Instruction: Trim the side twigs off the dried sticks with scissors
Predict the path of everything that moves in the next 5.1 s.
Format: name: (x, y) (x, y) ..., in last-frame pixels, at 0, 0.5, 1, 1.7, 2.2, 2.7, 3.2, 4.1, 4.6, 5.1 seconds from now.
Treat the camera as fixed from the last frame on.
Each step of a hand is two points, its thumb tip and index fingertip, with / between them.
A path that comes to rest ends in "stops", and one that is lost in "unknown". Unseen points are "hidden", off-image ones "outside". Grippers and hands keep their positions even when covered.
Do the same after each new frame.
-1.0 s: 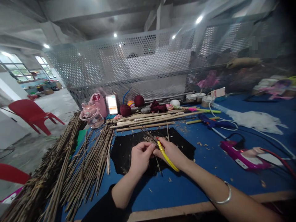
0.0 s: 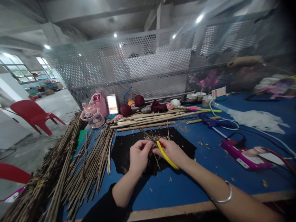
short thin dried stick: (156, 157) (155, 157) (154, 157) (156, 156) (156, 155) (155, 155) (154, 154) (153, 149) (155, 147) (155, 147)

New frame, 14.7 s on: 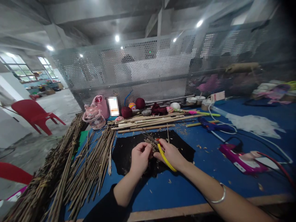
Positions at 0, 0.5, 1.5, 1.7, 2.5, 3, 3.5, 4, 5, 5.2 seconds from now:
yellow and red handled scissors: (160, 146) (159, 146) (158, 147) (158, 147) (162, 145) (166, 138) (170, 133) (162, 150) (167, 144) (164, 146)
long thin dried stick: (168, 134) (168, 134) (168, 134) (168, 134) (168, 134) (168, 134) hidden hidden (163, 152) (161, 154)
left hand: (152, 145)/(152, 148) (150, 144)/(151, 147) (148, 143)/(149, 146) (147, 142)/(148, 145) (149, 143)/(149, 142) (146, 144)/(141, 136) (151, 147)/(149, 144) (155, 148)/(160, 156) (147, 141)/(143, 137) (151, 143)/(153, 141)
right hand: (154, 153)/(158, 148) (154, 153)/(158, 150) (154, 153)/(157, 150) (154, 156)/(156, 148) (156, 149)/(159, 145) (167, 143)/(169, 140) (167, 140)/(168, 137) (160, 152)/(160, 148) (161, 153)/(163, 151) (158, 156)/(161, 153)

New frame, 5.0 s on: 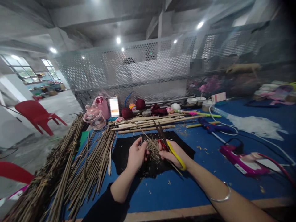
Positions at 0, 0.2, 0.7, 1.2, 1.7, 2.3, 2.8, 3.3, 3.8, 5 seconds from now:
yellow and red handled scissors: (166, 144) (163, 147) (161, 148) (161, 149) (160, 148) stops
long thin dried stick: (161, 152) (159, 154) (161, 167) (163, 172) (161, 171) (159, 170) (159, 169) (157, 168) stops
left hand: (146, 141)/(143, 137) (151, 143)/(152, 142) (160, 151)/(161, 151) (162, 154)/(164, 159) (161, 153)/(163, 160) (162, 154)/(164, 161) (161, 152)/(162, 159) (159, 153)/(161, 157) (159, 152)/(161, 158) (158, 151)/(160, 154)
right hand: (160, 154)/(162, 151) (158, 156)/(161, 153) (156, 154)/(158, 152) (160, 153)/(159, 160) (160, 151)/(161, 163) (161, 155)/(159, 161) stops

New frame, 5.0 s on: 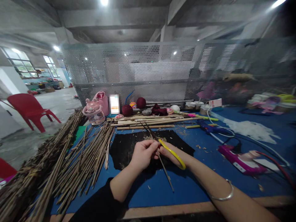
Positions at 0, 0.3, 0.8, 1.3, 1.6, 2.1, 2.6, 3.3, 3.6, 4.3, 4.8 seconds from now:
left hand: (160, 142)/(162, 147) (158, 141)/(159, 146) (156, 140)/(158, 144) (154, 138)/(156, 145) (159, 142)/(160, 147) (159, 142)/(161, 148) (158, 142)/(160, 146) (157, 140)/(158, 144) (157, 141)/(159, 145) (155, 139)/(157, 144) (161, 145)/(162, 152)
right hand: (160, 149)/(159, 154) (160, 147)/(157, 152) (158, 147)/(158, 152) (159, 149)/(157, 152) (159, 145)/(159, 151) (159, 144)/(160, 153) (159, 145)/(159, 152) (158, 148)/(153, 150) (159, 147)/(155, 152) (157, 147)/(156, 152) (159, 143)/(159, 151)

